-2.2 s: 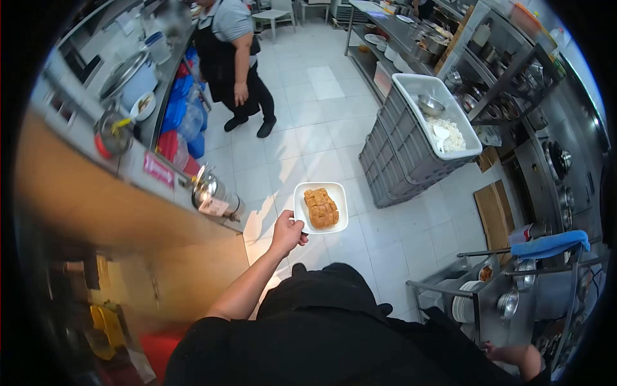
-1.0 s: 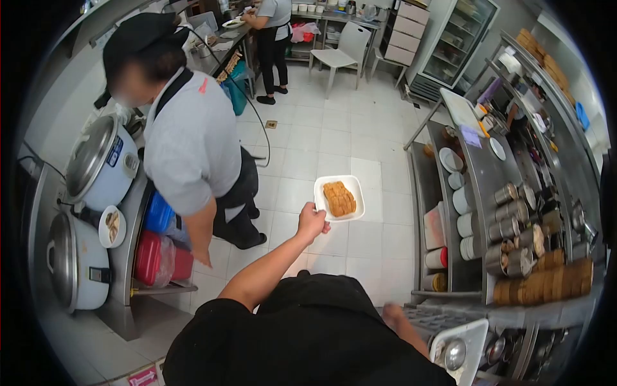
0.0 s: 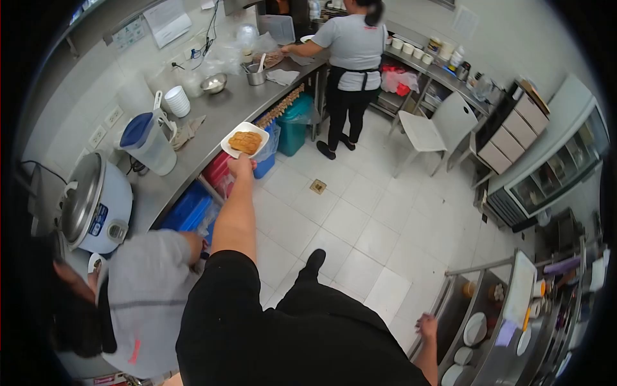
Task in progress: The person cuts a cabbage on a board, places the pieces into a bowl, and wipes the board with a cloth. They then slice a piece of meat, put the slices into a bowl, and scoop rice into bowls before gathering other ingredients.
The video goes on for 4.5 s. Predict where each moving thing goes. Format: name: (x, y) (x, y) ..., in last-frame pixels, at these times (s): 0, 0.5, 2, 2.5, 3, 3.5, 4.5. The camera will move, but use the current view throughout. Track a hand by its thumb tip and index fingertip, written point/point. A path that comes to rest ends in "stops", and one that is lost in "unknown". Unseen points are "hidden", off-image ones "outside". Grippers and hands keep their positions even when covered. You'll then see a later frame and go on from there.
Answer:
white square tray with fried food: (245, 141) (227, 116) hidden hidden hidden hidden hidden
left hand: (243, 153)/(241, 157) (228, 123)/(228, 127) outside/(366, 384) outside outside unknown
right hand: (422, 317)/(421, 315) (416, 302)/(413, 302) outside (211, 383)/(212, 382) outside outside unknown

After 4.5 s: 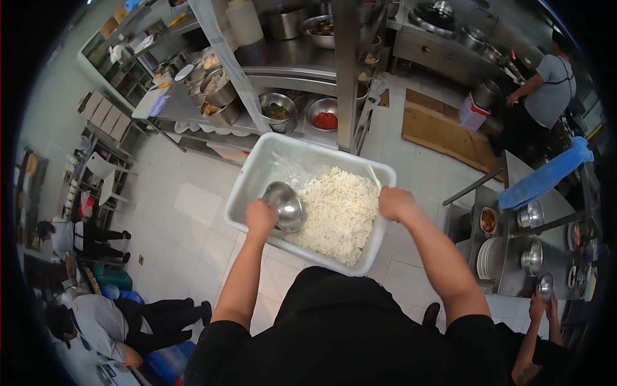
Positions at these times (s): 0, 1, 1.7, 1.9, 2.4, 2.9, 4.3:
steel rice bowl: (283, 207) (303, 209) (303, 195) (310, 189) (297, 200) (298, 210) (293, 207)
white plastic rice paddle: (376, 180) (348, 189) (332, 189) (319, 191) (353, 199) (358, 212) (358, 212)
left hand: (270, 206)/(266, 208) (288, 212)/(283, 193) (283, 206)/(280, 186) (291, 202)/(285, 179) (273, 206)/(279, 192) (278, 211)/(281, 207) (304, 239)/(297, 224)
right hand: (386, 208)/(387, 205) (351, 196)/(356, 196) (332, 204)/(337, 200) (316, 213)/(323, 203) (339, 207)/(346, 207) (429, 232)/(428, 228) (541, 233)/(542, 227)

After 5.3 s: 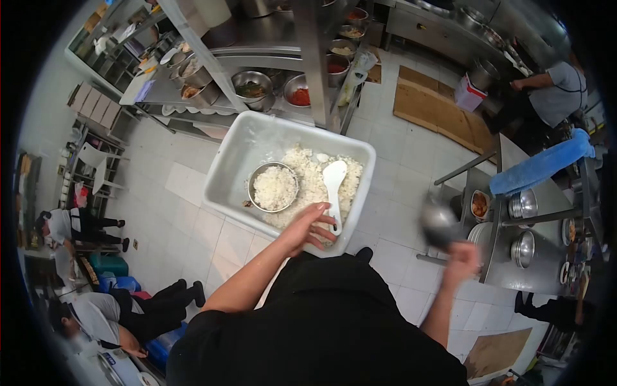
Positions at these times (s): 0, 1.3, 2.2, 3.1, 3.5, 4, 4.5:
white plastic rice paddle: (334, 190) (320, 189) (295, 175) (335, 191) stops
steel rice bowl: (441, 224) (312, 173) (301, 172) (211, 198) (223, 198) (244, 188) (207, 205)
left hand: (322, 205)/(329, 206) (306, 176)/(307, 153) (285, 188)/(282, 167) (198, 219)/(202, 211) (205, 217)/(208, 204) (222, 201)/(228, 189) (191, 224)/(193, 211)
right hand: (455, 246)/(453, 249) (313, 212)/(322, 200) (297, 207)/(299, 179) (291, 189)/(297, 182) (302, 212)/(305, 208) (239, 186)/(236, 179) (283, 179)/(287, 179)

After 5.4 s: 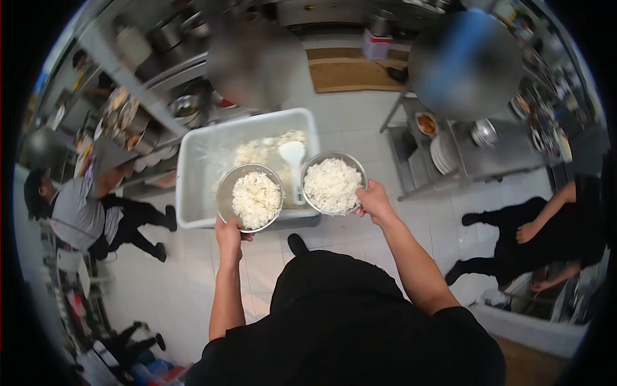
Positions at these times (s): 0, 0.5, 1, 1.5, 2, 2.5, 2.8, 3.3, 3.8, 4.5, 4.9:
steel rice bowl: (334, 183) (470, 233) (514, 240) (532, 248) (543, 254) (569, 242) (569, 251) (578, 248) (580, 254) (585, 254) (590, 256)
steel rice bowl: (250, 198) (410, 215) (493, 211) (537, 207) (549, 213) (557, 205) (567, 211) (577, 225) (590, 244) (588, 253) (588, 253)
left hand: (237, 223)/(235, 209) (396, 229)/(394, 218) (488, 207)/(484, 201) (534, 202)/(531, 200) (548, 210)/(544, 208) (557, 202)/(555, 200) (566, 207)/(564, 206) (576, 221)/(574, 221) (589, 241)/(588, 242) (588, 249)/(586, 249) (588, 249)/(586, 249)
right hand: (357, 191)/(357, 191) (474, 248)/(471, 248) (513, 254)/(509, 254) (518, 254)/(514, 252) (540, 260)/(537, 260) (565, 250)/(564, 250) (566, 257)/(564, 257) (575, 255)/(573, 255) (578, 257)/(576, 259) (583, 256)/(582, 257) (587, 261)/(586, 262)

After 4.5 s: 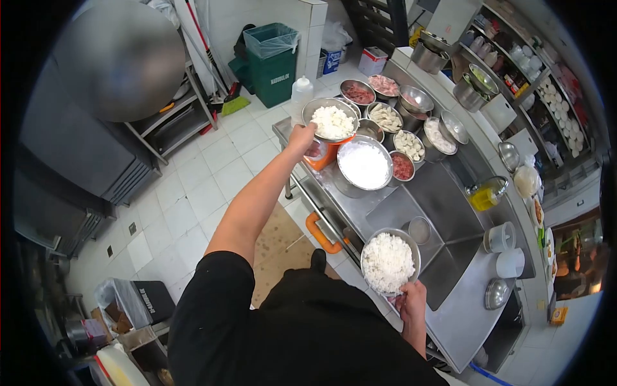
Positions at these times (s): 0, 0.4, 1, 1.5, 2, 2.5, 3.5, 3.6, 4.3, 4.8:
steel rice bowl: (390, 261) (404, 204) (338, 119) (330, 128) (339, 125) (289, 218) outside outside hidden hidden
steel rice bowl: (331, 120) (333, 120) (238, 213) (228, 294) (257, 341) outside outside outside hidden hidden
left hand: (314, 124)/(311, 132) (315, 124)/(312, 131) (229, 230)/(230, 222) (229, 315)/(227, 307) (267, 359)/(265, 352) outside outside outside unknown
right hand: (403, 286)/(399, 277) (421, 229)/(415, 221) (353, 130)/(349, 132) (361, 133)/(357, 144) (355, 127)/(353, 130) (304, 188)/(304, 185) outside outside outside outside

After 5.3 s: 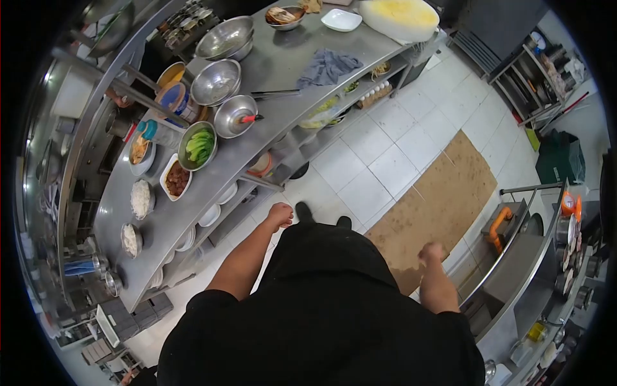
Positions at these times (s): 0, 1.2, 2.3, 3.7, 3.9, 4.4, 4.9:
steel bowl for diced meat: hidden hidden (301, 170) (297, 160) (302, 161) (332, 161) (362, 159)
left hand: (292, 209)/(293, 210) (277, 137)/(271, 135) (301, 185)/(297, 184) (301, 169)/(291, 167) (306, 169)/(296, 168) (335, 175)/(320, 174) (350, 194)/(347, 192)
right hand: (423, 248)/(427, 246) (342, 139)/(339, 138) (264, 137)/(260, 128) (287, 147)/(285, 145) (300, 147)/(295, 145) (332, 146)/(331, 141) (364, 147)/(360, 149)

